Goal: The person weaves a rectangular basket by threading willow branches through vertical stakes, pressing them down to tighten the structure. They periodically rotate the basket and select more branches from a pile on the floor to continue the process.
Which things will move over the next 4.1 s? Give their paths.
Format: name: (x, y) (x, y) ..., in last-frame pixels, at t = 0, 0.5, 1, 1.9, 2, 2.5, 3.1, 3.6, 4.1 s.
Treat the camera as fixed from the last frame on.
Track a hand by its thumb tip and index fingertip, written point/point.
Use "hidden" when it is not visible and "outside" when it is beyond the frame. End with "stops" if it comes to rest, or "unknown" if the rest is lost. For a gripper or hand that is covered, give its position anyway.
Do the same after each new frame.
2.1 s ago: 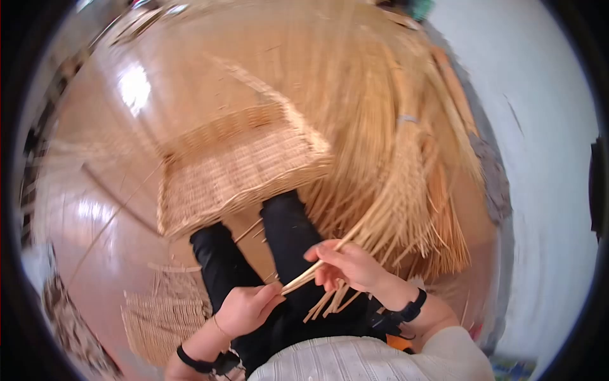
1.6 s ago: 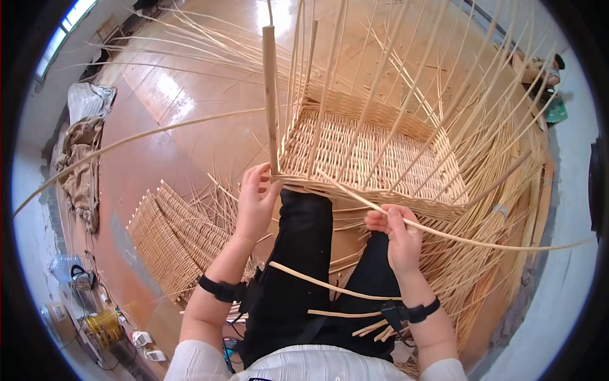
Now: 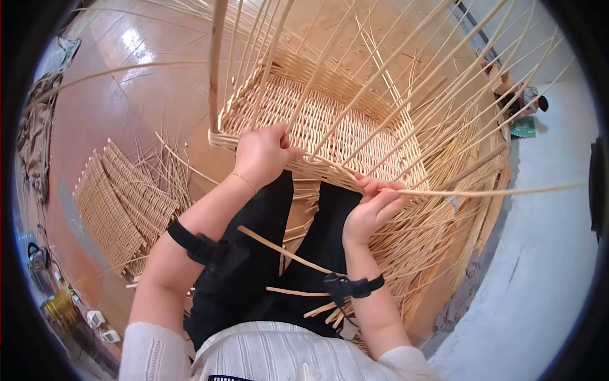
rectangular wicker basket with upright stakes: (319, 124) (332, 137) (323, 127) (319, 135) (330, 133) (334, 133) (337, 125) (358, 123) (372, 120)
long willow branch: (428, 193) (438, 197) (432, 198) (438, 198) (436, 206) (438, 192) (457, 217) (461, 230) (457, 226)
left hand: (300, 151)/(277, 149) (294, 136)/(277, 128) (343, 170)/(325, 164) (331, 142)/(303, 144) (318, 113)/(304, 112) (371, 175)/(350, 173) (374, 161)/(342, 151) (377, 161)/(347, 149) (388, 187)/(387, 174)
right hand: (397, 189)/(387, 181) (393, 195)/(382, 190) (395, 184)/(406, 180) (412, 195)/(408, 185) (409, 199)/(404, 191) (428, 188)/(439, 178) (430, 205)/(437, 195) (422, 199)/(424, 201) (410, 192)/(410, 199)

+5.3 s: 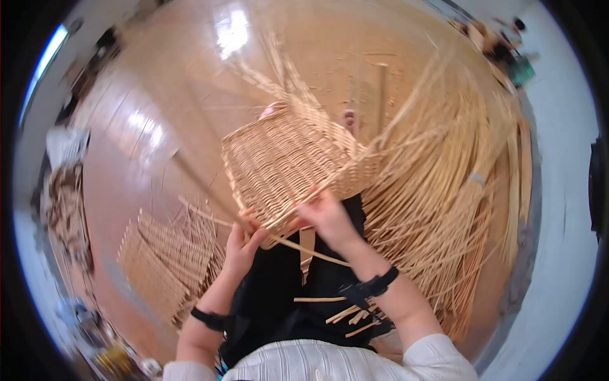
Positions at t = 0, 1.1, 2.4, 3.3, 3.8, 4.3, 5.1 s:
rectangular wicker basket with upright stakes: (290, 164) (250, 181) (241, 180) (241, 182) (249, 178) (258, 184) (300, 182)
long willow branch: (352, 164) (355, 187) (194, 149) (358, 147) (277, 131) (413, 156) hidden
long willow branch: hidden (338, 251) (338, 251) (338, 251) (338, 251) (338, 251) (397, 262)
left hand: (262, 231)/(256, 220) (249, 229)/(238, 234) (261, 208)/(257, 216) (278, 197)/(275, 188) (288, 186)/(292, 196) (294, 167)/(290, 181) (246, 241)/(248, 232)
right hand: (301, 203)/(301, 197) (324, 198)/(324, 196) (228, 177)/(198, 149) (325, 174)/(353, 149) (279, 139)/(275, 100) (363, 184)/(368, 169) (386, 255)/(373, 262)

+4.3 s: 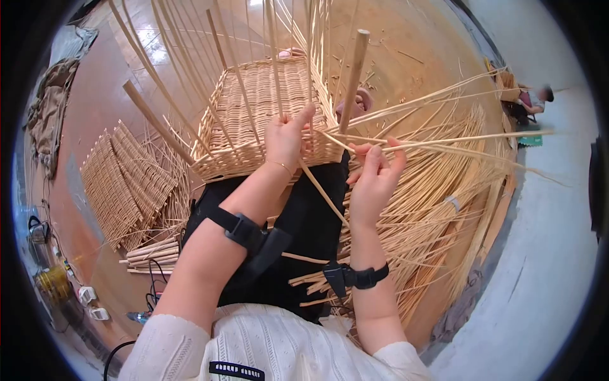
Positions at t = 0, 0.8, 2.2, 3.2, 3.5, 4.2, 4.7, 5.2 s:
rectangular wicker basket with upright stakes: (266, 112) (304, 130) (371, 142) (371, 142) (365, 140) (328, 117) (326, 118) (319, 115)
long willow branch: (333, 208) (367, 243) (420, 252) (426, 308) (422, 309) (437, 292) stops
left hand: (310, 109)/(299, 122) (227, 171)/(231, 163) (333, 277)/(331, 289) (352, 248)/(350, 246) (338, 164)/(335, 167) (275, 137)/(276, 120) (278, 143)/(284, 121) (340, 270)/(353, 251)
right hand: (378, 148)/(386, 138) (361, 234)/(345, 236) (375, 250)/(365, 249) (400, 308)/(395, 309) (388, 308)/(388, 309) (405, 294)/(408, 293) (393, 249)/(405, 243) (373, 249)/(368, 251)

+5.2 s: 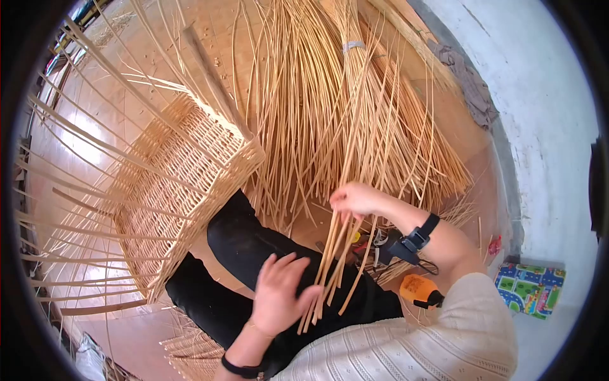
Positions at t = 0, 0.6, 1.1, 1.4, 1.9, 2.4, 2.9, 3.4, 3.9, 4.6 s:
rectangular wicker basket with upright stakes: (181, 195) (181, 195) (181, 195) (181, 195) (181, 195) (181, 195) (181, 195) (168, 192) (164, 205) (161, 203)
long willow branch: hidden (320, 118) (344, 111) (345, 121) (388, 247) (390, 235) (335, 294) stops
long willow branch: hidden hidden hidden hidden (381, 163) (366, 189) (249, 289) (156, 274) (150, 262) (128, 273)
left hand: (318, 288)/(306, 262) (329, 264)/(327, 237) (346, 277)/(343, 250) (355, 284)/(354, 264) (334, 293)/(334, 284) (315, 314)/(315, 310) (222, 325)/(227, 320) (145, 313)/(137, 305) (144, 318)/(136, 310) (151, 296)/(150, 301)
right hand: (333, 206)/(336, 207) (315, 141)/(319, 144) (331, 121)/(329, 124) (336, 130)/(335, 131) (360, 272)/(363, 281) (358, 194)/(365, 199) (275, 237)/(281, 221) (156, 275)/(161, 270) (155, 272)/(157, 263) (143, 283)/(131, 276)

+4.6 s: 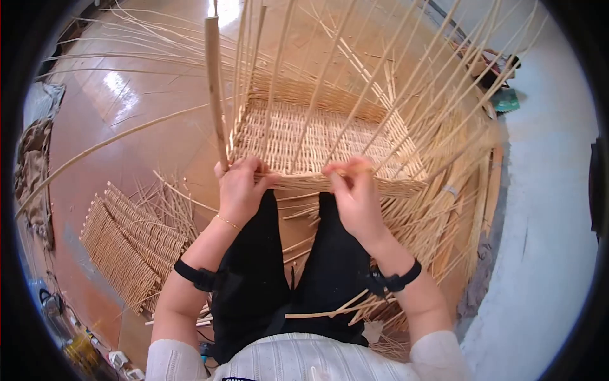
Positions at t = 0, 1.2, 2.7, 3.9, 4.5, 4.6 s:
rectangular wicker basket with upright stakes: (319, 141) (310, 145) (316, 151) (357, 157) (342, 150) (342, 151)
long willow branch: (366, 169) (430, 199) (437, 208) (443, 218) (429, 161) (427, 195)
left hand: (276, 179)/(262, 178) (320, 172)/(311, 170) (353, 185)/(339, 177) (355, 161)/(358, 151) (378, 181)/(365, 183) (375, 183)/(363, 183)
right hand: (332, 177)/(342, 165) (380, 193)/(370, 190) (400, 197)/(398, 191) (423, 211)/(415, 204) (440, 165)/(459, 149) (432, 188)/(446, 179)

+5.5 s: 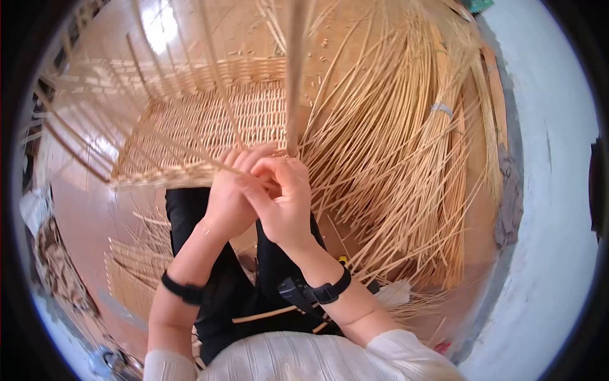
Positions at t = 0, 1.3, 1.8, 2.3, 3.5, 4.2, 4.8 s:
rectangular wicker basket with upright stakes: (209, 129) (253, 113) (214, 129) (158, 178) (139, 199) (138, 198) (134, 206)
long willow branch: (228, 169) (249, 108) (275, 81) (249, 138) (234, 209) (65, 167) (275, 146)
left hand: (271, 181)/(270, 152) (249, 137)/(247, 119) (210, 147)/(215, 160) (121, 258)/(119, 253) (140, 226)/(148, 235) (158, 212)/(164, 221) (174, 208)/(157, 192)
right hand: (236, 181)/(257, 174) (256, 162)/(263, 129) (246, 118)/(250, 125) (160, 222)/(171, 234) (181, 227)/(175, 221) (88, 196)/(73, 179) (207, 177)/(220, 166)

